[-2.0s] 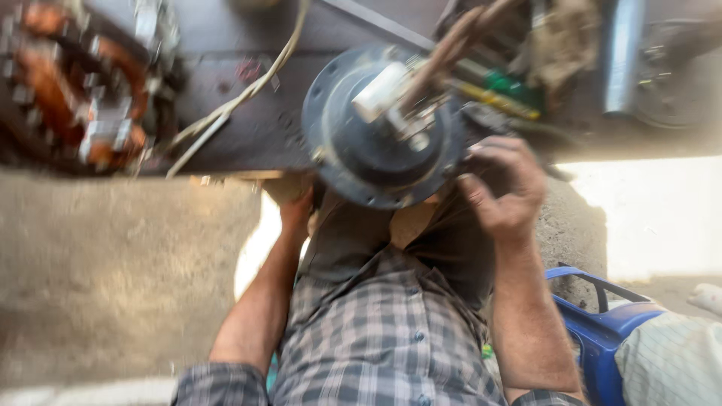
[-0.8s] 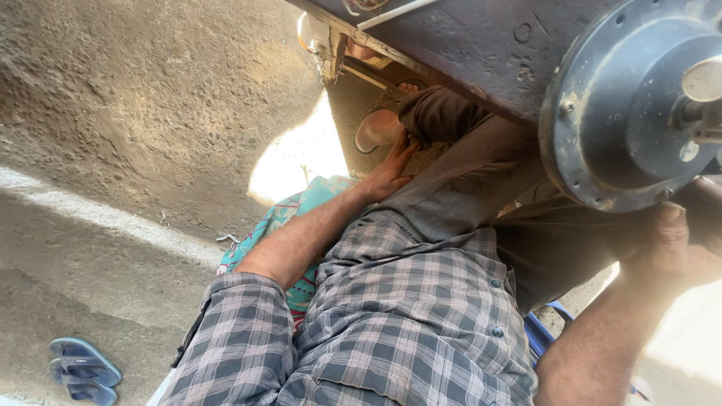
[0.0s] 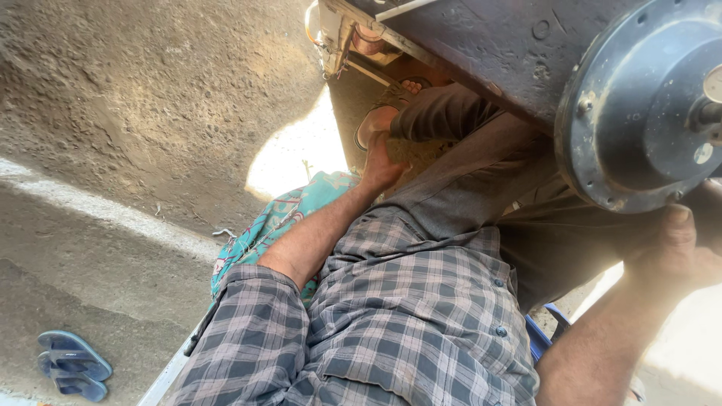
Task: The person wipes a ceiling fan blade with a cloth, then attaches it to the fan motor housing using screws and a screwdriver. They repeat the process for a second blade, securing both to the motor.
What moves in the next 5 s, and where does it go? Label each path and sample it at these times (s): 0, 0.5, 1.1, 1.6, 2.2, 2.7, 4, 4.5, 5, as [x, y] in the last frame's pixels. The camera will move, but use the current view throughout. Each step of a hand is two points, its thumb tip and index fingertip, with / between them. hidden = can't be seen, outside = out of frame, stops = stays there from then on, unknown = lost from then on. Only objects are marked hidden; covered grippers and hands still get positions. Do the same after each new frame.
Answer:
dark round ceiling fan motor: [652, 111] [652, 111] [652, 111] [652, 111] [635, 162] [641, 154] [656, 155] [662, 131] [647, 109]
left hand: [409, 163]/[387, 127] [410, 154]/[397, 126] [400, 152]/[400, 136] [586, 146]/[600, 113] outside outside outside outside outside
right hand: [682, 206]/[696, 181] [684, 208]/[698, 184] [657, 213]/[683, 194] [688, 238]/[695, 247] [618, 249]/[628, 255] [595, 240]/[599, 226] [515, 267]/[565, 211] [561, 292]/[584, 256] [555, 298]/[574, 267]

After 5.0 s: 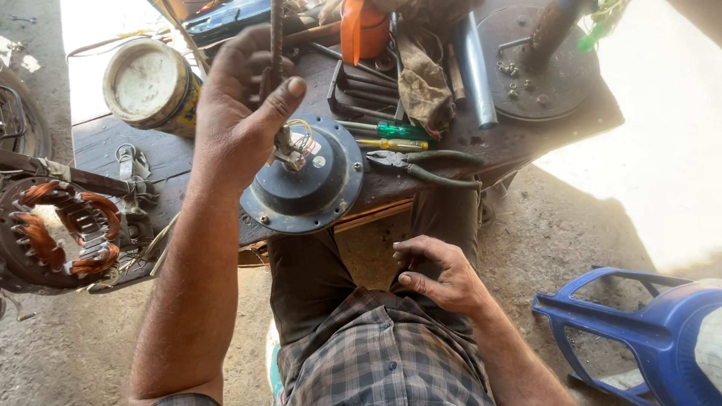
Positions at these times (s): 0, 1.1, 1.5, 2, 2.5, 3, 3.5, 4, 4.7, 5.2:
dark grey fan blade: hidden [522, 155] [517, 147] [529, 144] [544, 140] [611, 268] [548, 246] [481, 204] [518, 186] [608, 154]
dirty brown cloth: [423, 62] [423, 62] [423, 62] [423, 62] [423, 62] [423, 62] [423, 62] [423, 62] [629, 99] [523, 144]
left hand: [299, 84]/[266, 32] [560, 61]/outside [589, 58]/outside [565, 44]/outside [645, 32]/outside [645, 66]/[654, 23] [491, 232]/[499, 184] [429, 202]/[432, 224] [426, 191]/[436, 201] [485, 173]/[484, 184]
right hand: [401, 281]/[397, 249] [510, 166]/[516, 159] [505, 154]/[505, 150] [507, 133]/[506, 139] [567, 143]/[561, 142] [680, 235]/[674, 227] [570, 203]/[557, 194] [400, 88]/outside [638, 124]/[669, 114] [513, 165]/[512, 154]

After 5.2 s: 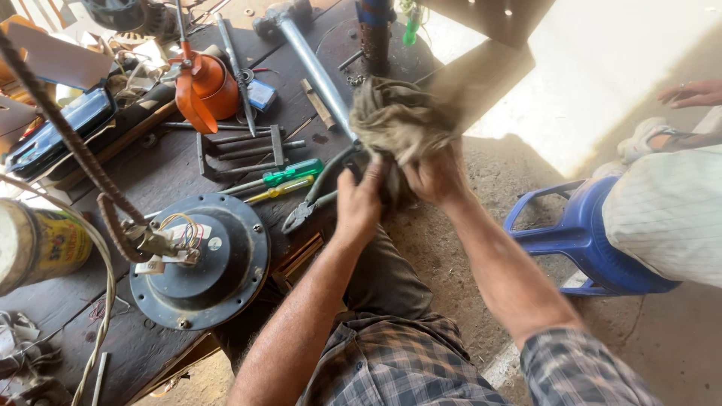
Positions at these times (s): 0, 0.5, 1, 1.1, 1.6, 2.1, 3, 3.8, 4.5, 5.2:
dark grey fan blade: [468, 96] [398, 136] [442, 107] [445, 102] [430, 106] [411, 105] [463, 95] [432, 102] [445, 114] [468, 135]
dirty brown cloth: [400, 118] [431, 76] [555, 27] [583, 28] [484, 85] [453, 89] [394, 114] [499, 74] [543, 132] [479, 169]
left hand: [380, 160]/[388, 169] [361, 153]/[368, 152] [354, 141]/[361, 141] [352, 140]/[360, 136] [352, 141]/[356, 138] [352, 143]/[357, 141] [344, 148]/[358, 151] [359, 144]/[368, 146] [360, 147]/[371, 147] [373, 230]/[380, 185]
right hand: [400, 142]/[394, 133] [423, 95]/[426, 85] [537, 46]/[549, 35] [568, 28]/[580, 25] [513, 37]/[497, 38] [444, 101]/[468, 66] [387, 175]/[386, 168] [492, 77]/[482, 87] [562, 92]/[561, 97] [476, 130]/[478, 127]

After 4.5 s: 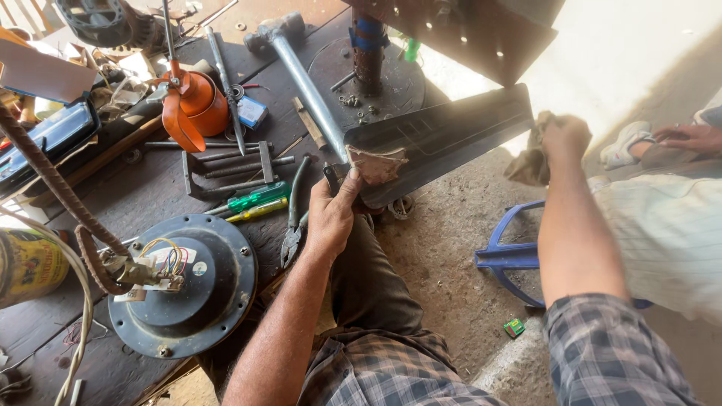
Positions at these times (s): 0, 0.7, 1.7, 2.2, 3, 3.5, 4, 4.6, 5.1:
dark grey fan blade: [440, 141] [462, 163] [418, 163] [404, 177] [406, 162] [413, 162] [397, 172] [354, 267] [363, 250]
dirty brown cloth: [532, 156] [469, 194] [388, 153] [464, 119] [543, 84] [522, 87] [442, 219] [412, 163] [264, 102]
left hand: [354, 171]/[365, 171] [367, 258]/[375, 212] [338, 229]/[328, 200] [339, 226]/[318, 192] [333, 221]/[313, 186] [334, 225]/[304, 187] [311, 205]/[294, 185] [279, 319]/[275, 297] [278, 315]/[277, 297]
right hand: [550, 118]/[549, 122] [469, 156]/[471, 153] [401, 173]/[404, 172] [470, 134]/[464, 134] [510, 75]/[516, 78] [513, 52]/[522, 43] [462, 184]/[478, 173] [394, 170]/[405, 150] [273, 187]/[261, 152]

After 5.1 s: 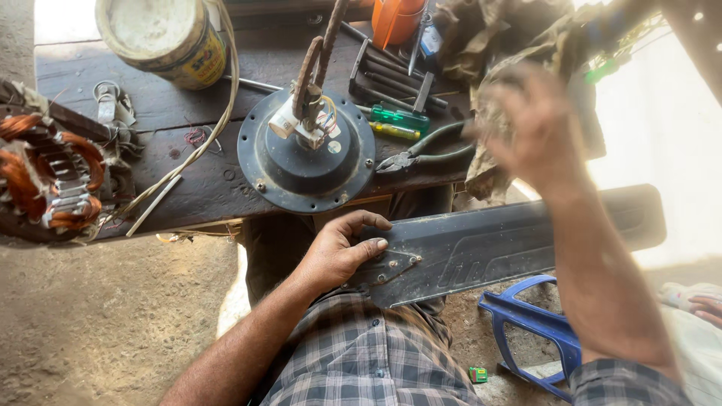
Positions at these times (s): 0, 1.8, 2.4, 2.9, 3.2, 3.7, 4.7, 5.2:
dark grey fan blade: [502, 242] [449, 254] [463, 262] [460, 287] [448, 291] [452, 283] [448, 286] [445, 289]
dirty brown cloth: [508, 62] [467, 24] stops
left hand: [386, 243]/[389, 228] [414, 255]/[421, 251] [415, 252]/[425, 254] [411, 272]/[423, 273] [404, 280]/[416, 286] [408, 270]/[420, 280] [411, 278]/[425, 285] [409, 278]/[423, 281]

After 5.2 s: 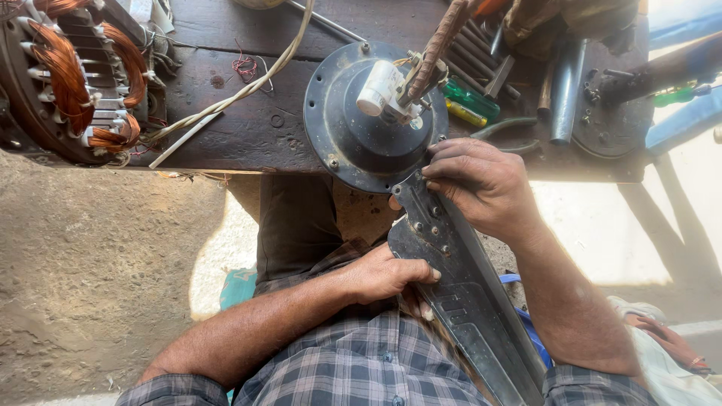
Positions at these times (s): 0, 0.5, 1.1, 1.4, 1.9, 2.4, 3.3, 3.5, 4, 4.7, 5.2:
dark grey fan blade: [465, 291] [461, 291] [462, 295] [460, 296] [460, 294] [459, 297] [459, 302] [457, 301] [458, 302] [451, 277] [444, 267]
right hand: [430, 185]/[431, 168] [424, 193]/[422, 175] [418, 189]/[412, 177] [414, 188]/[415, 175] [407, 190]/[407, 177] [407, 192]/[424, 181] [415, 199]/[433, 181] [418, 195]/[424, 174] [421, 185]/[431, 182] [414, 187]/[432, 180] [407, 193]/[424, 184]

